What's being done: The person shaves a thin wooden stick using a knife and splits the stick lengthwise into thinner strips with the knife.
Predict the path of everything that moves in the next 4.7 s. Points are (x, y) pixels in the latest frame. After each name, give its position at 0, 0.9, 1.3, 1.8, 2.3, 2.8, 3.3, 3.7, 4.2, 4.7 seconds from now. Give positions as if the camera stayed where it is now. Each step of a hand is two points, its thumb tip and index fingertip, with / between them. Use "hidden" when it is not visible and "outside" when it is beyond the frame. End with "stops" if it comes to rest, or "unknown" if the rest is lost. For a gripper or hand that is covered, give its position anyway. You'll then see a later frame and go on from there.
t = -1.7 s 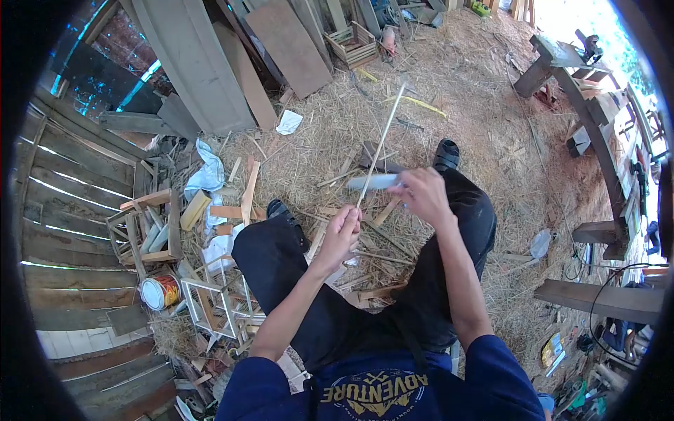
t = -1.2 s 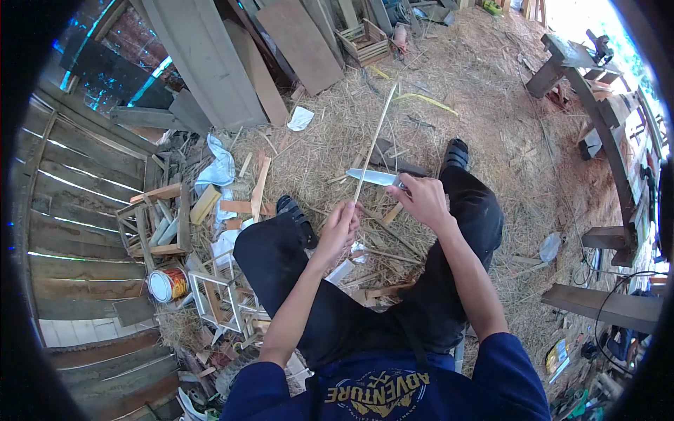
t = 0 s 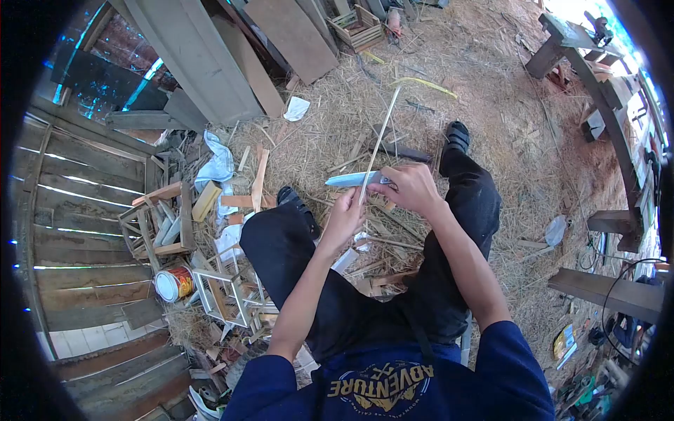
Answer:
knife with steel blade and dark handle: (365, 178) (379, 161) (367, 173) (376, 187) (373, 194) (400, 163) (387, 163) (373, 175) (463, 119) (389, 144)
thin pale wooden stick: (376, 149) (353, 193) (349, 207) (361, 214) (364, 218) (361, 224) (352, 228) (360, 237) (326, 249) (336, 230)
left hand: (361, 191)/(368, 201) (350, 184)/(359, 194) (352, 179)/(358, 189) (364, 196)/(370, 204) (367, 204)/(375, 207) (364, 212)/(368, 221) (359, 178)/(369, 188) (369, 192)/(375, 198) (334, 221)/(338, 230) (342, 187)/(351, 198)
right hand: (373, 188)/(390, 180) (382, 172)/(399, 168) (372, 183)/(390, 181) (381, 197)/(401, 192) (378, 205)/(397, 196) (404, 173)/(419, 168) (390, 173)/(408, 175) (378, 186)/(396, 181) (462, 129)/(471, 142) (390, 154)/(405, 162)

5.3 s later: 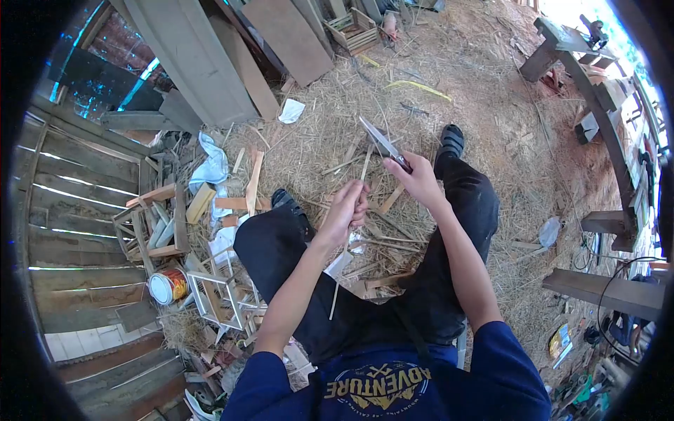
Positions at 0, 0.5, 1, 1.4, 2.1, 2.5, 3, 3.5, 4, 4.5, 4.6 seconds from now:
knife with steel blade and dark handle: (389, 147) (387, 129) (422, 125) (406, 137) (419, 137) (425, 127) (352, 165) (359, 175) (362, 187) (368, 176) (387, 157)
thin pale wooden stick: (349, 227) (349, 224) (363, 207) (375, 175) (395, 150) (395, 149) (371, 111) (377, 114) (376, 132) (370, 135) (373, 147)
left hand: (359, 182)/(366, 192) (361, 183)/(372, 189) (371, 187)/(376, 193) (366, 187)/(371, 194) (363, 199)/(374, 198) (359, 200)/(372, 195) (349, 173)/(357, 164) (359, 185)/(367, 187) (358, 197)/(368, 201) (352, 199)/(361, 187) (354, 208)/(363, 192)
right hand: (386, 163)/(397, 169) (374, 148)/(377, 157) (403, 139)/(401, 142) (388, 146)/(387, 151) (403, 136)/(402, 145) (410, 132)/(409, 134) (359, 176)/(367, 169) (364, 187)/(374, 174) (366, 199)/(380, 187) (375, 185)/(389, 173) (389, 170)/(402, 162)

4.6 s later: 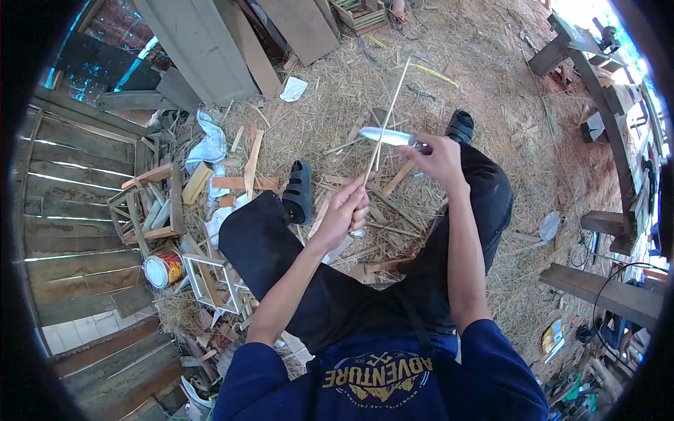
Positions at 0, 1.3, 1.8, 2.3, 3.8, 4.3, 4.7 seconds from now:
knife with steel blade and dark handle: (398, 138) (419, 124) (371, 161) (392, 158) (411, 138) (371, 165) (414, 127)
thin pale wooden stick: (384, 126) (409, 110) (400, 99) (416, 101) (423, 116) (400, 108) (406, 115)
left hand: (363, 190)/(371, 174) (375, 171)/(385, 174) (372, 165)/(378, 170) (377, 169)/(382, 171) (385, 179)/(389, 175) (371, 171)/(375, 175) (373, 183)/(380, 183)
right hand: (400, 151)/(413, 144) (422, 137)/(434, 145) (377, 175)/(390, 166) (398, 171)/(411, 161) (415, 152)/(420, 151) (378, 178)/(395, 172) (418, 139)/(428, 142)

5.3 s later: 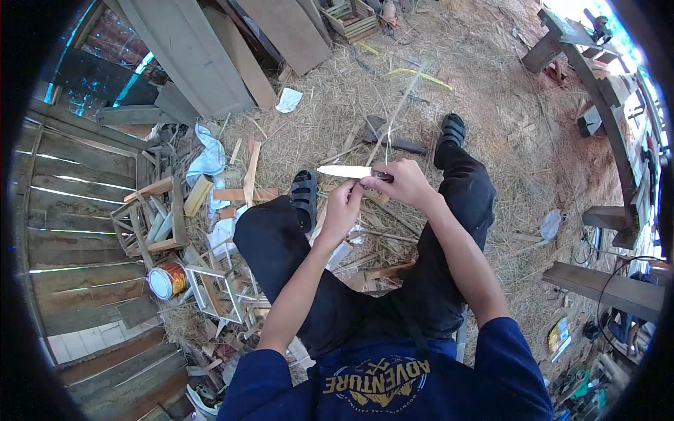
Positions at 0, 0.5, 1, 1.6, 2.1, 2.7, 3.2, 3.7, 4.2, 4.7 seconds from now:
knife with steel blade and dark handle: (359, 172) (369, 174) (392, 146) (367, 163) (399, 150) (380, 154) (381, 152) (379, 171) (414, 157) (388, 145)
thin pale wooden stick: (392, 121) (401, 120) (396, 127) (375, 130) (390, 145) (346, 202) (355, 199) (366, 211) (359, 219) (352, 205)
left hand: (360, 183)/(364, 180) (366, 187)/(371, 190) (361, 192)/(367, 188) (362, 176)/(371, 182) (372, 189)/(381, 197) (356, 181)/(366, 186) (362, 170)/(371, 166) (374, 190)/(383, 190) (370, 199)/(380, 204) (361, 187)/(369, 191)
right hand: (365, 184)/(379, 177) (378, 177)/(389, 171) (397, 159)/(412, 157) (373, 177)/(386, 167) (404, 161)/(417, 158) (384, 165)/(401, 160) (384, 165)/(401, 161) (384, 182)/(399, 173) (416, 169)/(432, 163) (398, 149)/(408, 166)

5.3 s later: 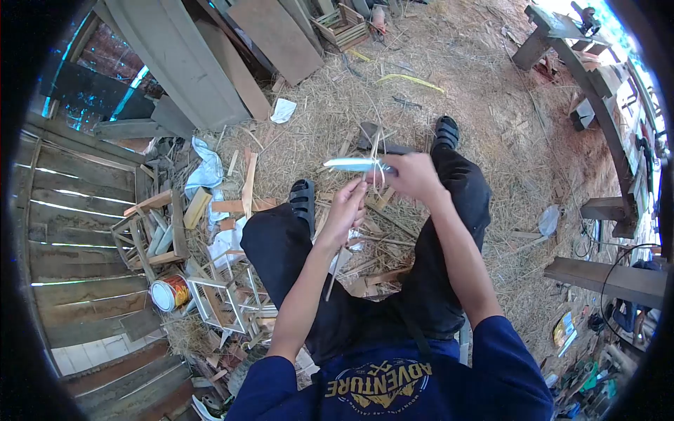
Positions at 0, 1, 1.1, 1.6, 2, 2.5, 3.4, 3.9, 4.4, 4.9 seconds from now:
knife with steel blade and dark handle: (364, 164) (425, 125) (412, 142) (380, 153) (377, 147) (392, 157) (384, 148) (376, 159) (368, 156) (377, 151)
thin pale wooden stick: (355, 210) (354, 228) (350, 225) (345, 220) (352, 218) (351, 224) (351, 220) (347, 218) stops
left hand: (364, 185)/(373, 187) (365, 204)/(375, 206) (359, 210)/(370, 211) (354, 195)/(363, 196) (361, 192)/(370, 193) (362, 200)/(371, 204) (362, 193)/(369, 199) (355, 190)/(365, 198) stops
right hand: (379, 168)/(392, 164) (421, 142)/(434, 145) (418, 153)/(430, 156) (384, 163)/(398, 163) (380, 160)/(393, 161) (390, 172)/(405, 170) (388, 162)/(405, 162) (382, 171)/(397, 166) (381, 177)/(387, 168) (385, 165)/(392, 160)

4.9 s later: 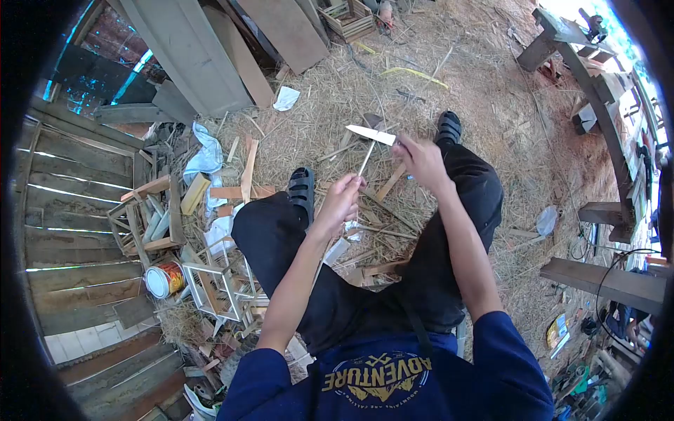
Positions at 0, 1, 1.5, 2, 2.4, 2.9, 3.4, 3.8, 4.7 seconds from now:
knife with steel blade and dark handle: (382, 138) (398, 132) (403, 114) (406, 114) (408, 116) (414, 119) (420, 115) stops
thin pale wooden stick: (347, 205) (362, 206) (359, 208) (367, 206) (364, 197) (373, 180) (380, 159) (380, 152) (384, 153)
left hand: (359, 178)/(365, 186) (373, 186)/(374, 185) (369, 179)/(378, 186) (376, 179)/(384, 188) (371, 175)/(379, 180) (371, 183)/(378, 184) (368, 176)/(367, 171) (364, 172)/(365, 168) (369, 172)/(369, 169)
right hand: (390, 152)/(397, 148) (402, 144)/(409, 137) (396, 133)/(394, 139) (399, 132)/(397, 140) (401, 132)/(400, 138) (407, 139)/(407, 145) (411, 134)/(409, 140) (407, 130)/(405, 136) (411, 130)/(410, 132)

